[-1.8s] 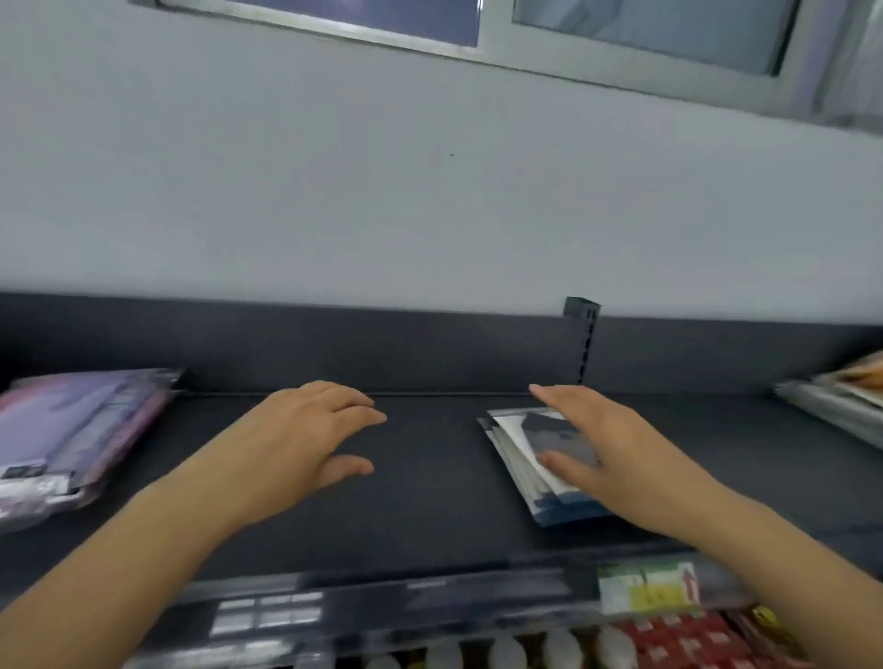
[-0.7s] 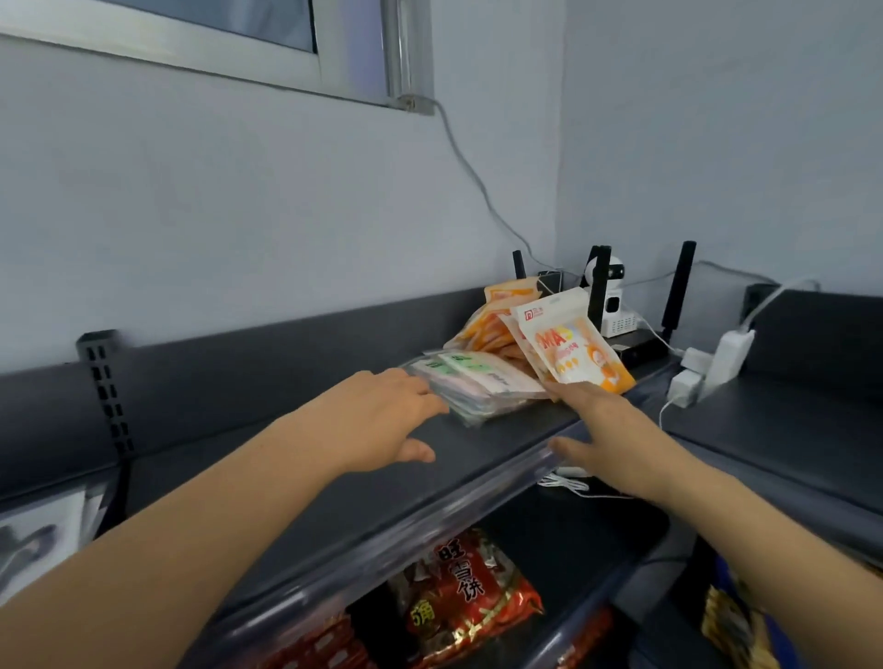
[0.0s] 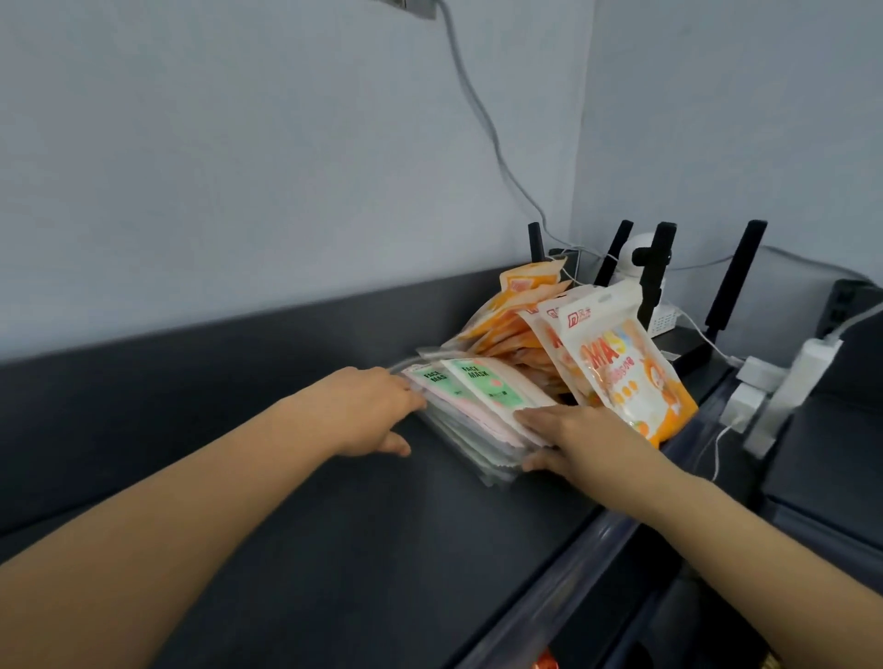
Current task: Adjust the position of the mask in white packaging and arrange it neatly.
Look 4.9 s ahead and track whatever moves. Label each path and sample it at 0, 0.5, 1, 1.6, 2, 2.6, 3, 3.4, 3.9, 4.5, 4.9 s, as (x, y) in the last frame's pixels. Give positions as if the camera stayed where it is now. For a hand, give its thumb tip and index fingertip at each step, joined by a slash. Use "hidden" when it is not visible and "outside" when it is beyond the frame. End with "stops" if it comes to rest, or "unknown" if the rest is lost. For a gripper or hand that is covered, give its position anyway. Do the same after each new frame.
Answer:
stack of white face mask packs with green labels: (476, 407) (468, 407) (444, 393) (314, 440) (265, 486) outside hidden hidden hidden hidden hidden
left hand: (415, 446)/(426, 399) (485, 399)/(433, 434) (532, 381)/(454, 386) (365, 491)/(261, 407) (300, 604)/(233, 526) unknown
right hand: (511, 454)/(506, 407) (539, 408)/(530, 405) (557, 398)/(547, 398) (514, 453)/(487, 419) (471, 571)/(441, 527) unknown

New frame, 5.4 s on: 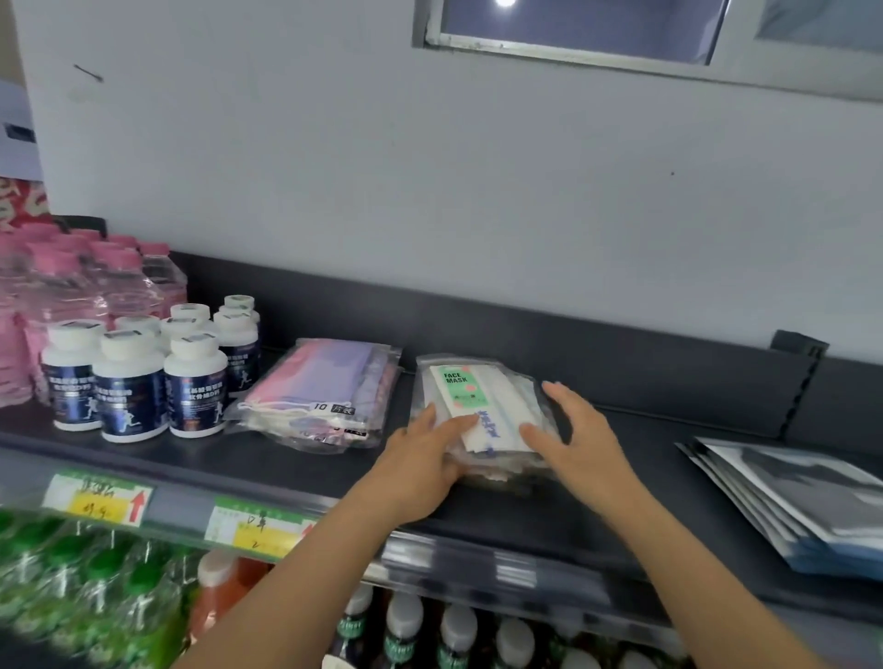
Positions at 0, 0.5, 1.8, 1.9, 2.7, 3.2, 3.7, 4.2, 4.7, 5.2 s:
stack of white face mask packs with green labels: (483, 414) (477, 414) (504, 366) (504, 365) (489, 388) (478, 414) (478, 413) (476, 411) (475, 407) (494, 413)
left hand: (460, 462)/(475, 410) (458, 432)/(459, 410) (477, 409)/(417, 327) (483, 419)/(413, 328) (469, 434)/(456, 386) (474, 432)/(464, 401) (489, 447)/(472, 401) (491, 483)/(465, 403) (480, 469)/(464, 407) (459, 520)/(460, 441)
right hand: (517, 425)/(538, 377) (498, 441)/(513, 443) (490, 418)/(613, 356) (479, 424)/(611, 355) (485, 436)/(554, 374) (488, 434)/(506, 418) (490, 434)/(500, 423) (471, 443)/(494, 420) (449, 497)/(487, 417) (499, 487)/(536, 406)

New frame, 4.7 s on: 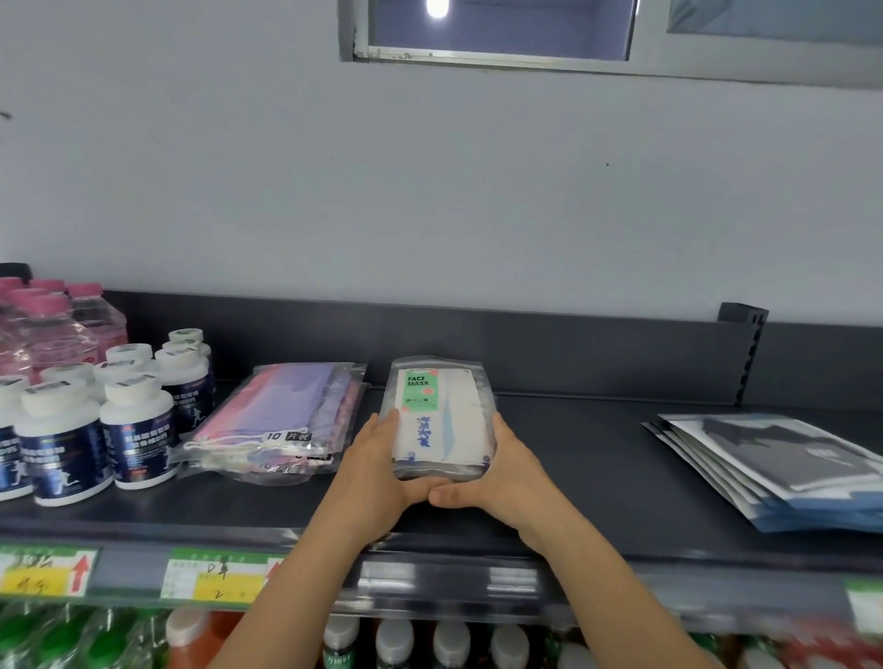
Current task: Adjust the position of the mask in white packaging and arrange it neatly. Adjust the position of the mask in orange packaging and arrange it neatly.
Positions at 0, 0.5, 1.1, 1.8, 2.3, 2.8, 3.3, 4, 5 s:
stack of white face mask packs with green labels: (440, 414) (437, 413) hidden hidden hidden hidden hidden hidden (395, 421)
left hand: (451, 477)/(429, 415) (437, 532)/(430, 450) outside outside outside outside outside outside outside
right hand: (422, 510)/(454, 423) (469, 492)/(500, 405) outside outside outside outside outside outside outside

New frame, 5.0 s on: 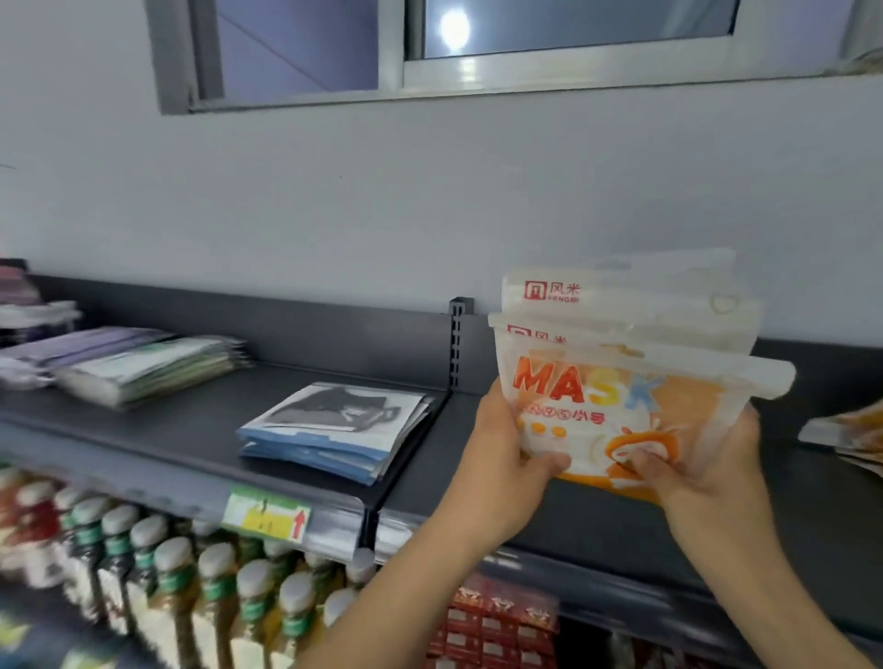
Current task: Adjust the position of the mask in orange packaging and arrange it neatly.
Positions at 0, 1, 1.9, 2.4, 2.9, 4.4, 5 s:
bunch of orange mask packs: (621, 393) (210, 364) (254, 313) (302, 325) (312, 318) (280, 373) (267, 367)
left hand: (565, 451)/(549, 375) (161, 392)/(131, 325) (215, 326)/(190, 275) (260, 328)/(248, 284) (267, 316)/(265, 280) (210, 393)/(272, 351) (318, 411)/(362, 366)
right hand: (626, 449)/(682, 386) (202, 391)/(233, 331) (239, 326)/(284, 284) (277, 332)/(311, 300) (285, 322)/(315, 302) (246, 346)/(278, 323) (390, 408)/(432, 360)

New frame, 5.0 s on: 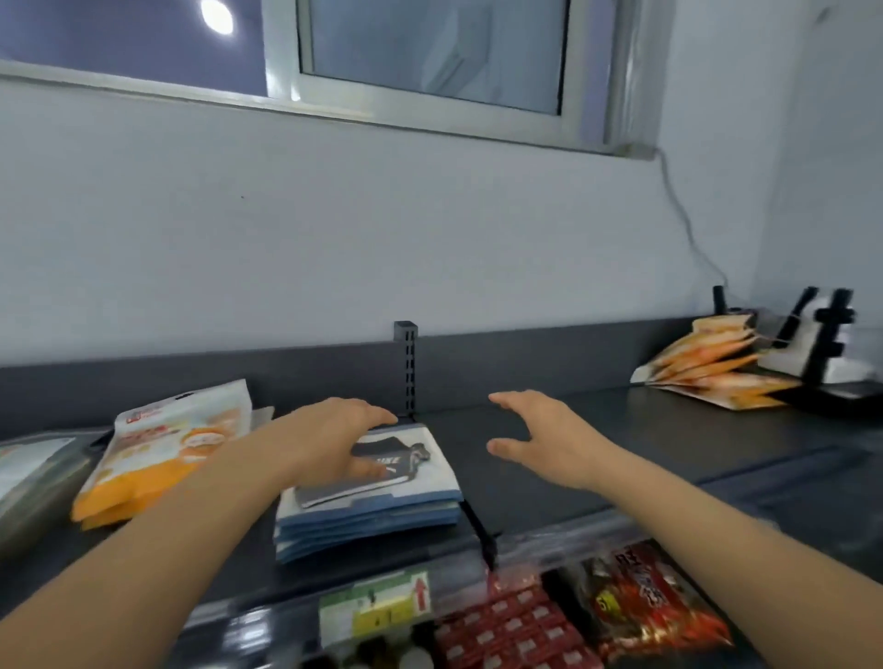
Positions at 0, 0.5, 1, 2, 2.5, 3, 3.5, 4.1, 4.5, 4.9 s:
bunch of orange mask packs: (701, 352) (701, 352) (714, 345) (692, 333) (687, 363) (659, 424) (651, 451) (654, 448) (673, 451) (703, 458)
left hand: (395, 469)/(405, 410) (704, 466)/(691, 410) (721, 370)/(704, 316) (690, 317)/(694, 311) (706, 349)/(716, 335) (676, 454)/(694, 425) (736, 512)/(669, 471) (655, 475)/(588, 423) (666, 487)/(616, 405) (725, 461)/(642, 405)
right hand: (482, 438)/(485, 385) (830, 465)/(829, 408) (802, 393)/(814, 358) (739, 349)/(751, 307) (721, 348)/(708, 329) (702, 466)/(686, 431) (693, 519)/(670, 476) (702, 529)/(666, 482) (697, 451)/(731, 382) (698, 460)/(757, 388)

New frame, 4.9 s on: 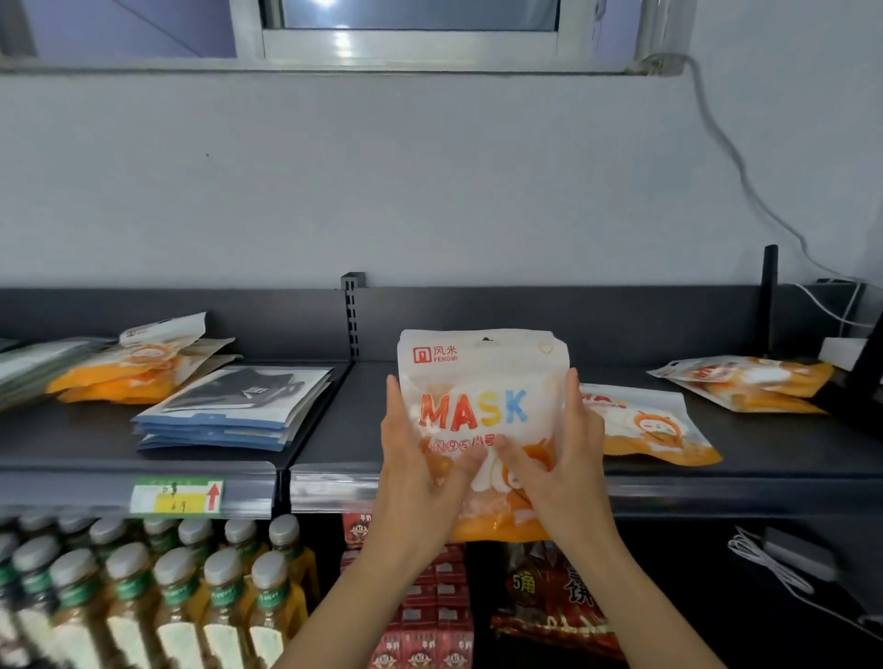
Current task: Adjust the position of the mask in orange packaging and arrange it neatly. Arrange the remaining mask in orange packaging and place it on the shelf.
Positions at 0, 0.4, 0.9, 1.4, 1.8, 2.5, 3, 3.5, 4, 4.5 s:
bunch of orange mask packs: (483, 435) (356, 433) (25, 411) outside outside outside outside outside hidden hidden
left hand: (489, 441)/(403, 364) (361, 441)/(301, 381) (58, 420)/outside outside outside (8, 379)/outside (8, 359)/(5, 324) (281, 414)/(292, 373) (583, 469)/(583, 415) (689, 459)/(678, 423)
right hand: (488, 437)/(583, 366) (370, 437)/(442, 345) (97, 422)/(192, 329) outside/(44, 273) (2, 401)/(65, 308) (38, 408)/(107, 347) (36, 398)/(67, 335) (317, 396)/(382, 343) (662, 463)/(726, 411) (758, 426)/(804, 381)

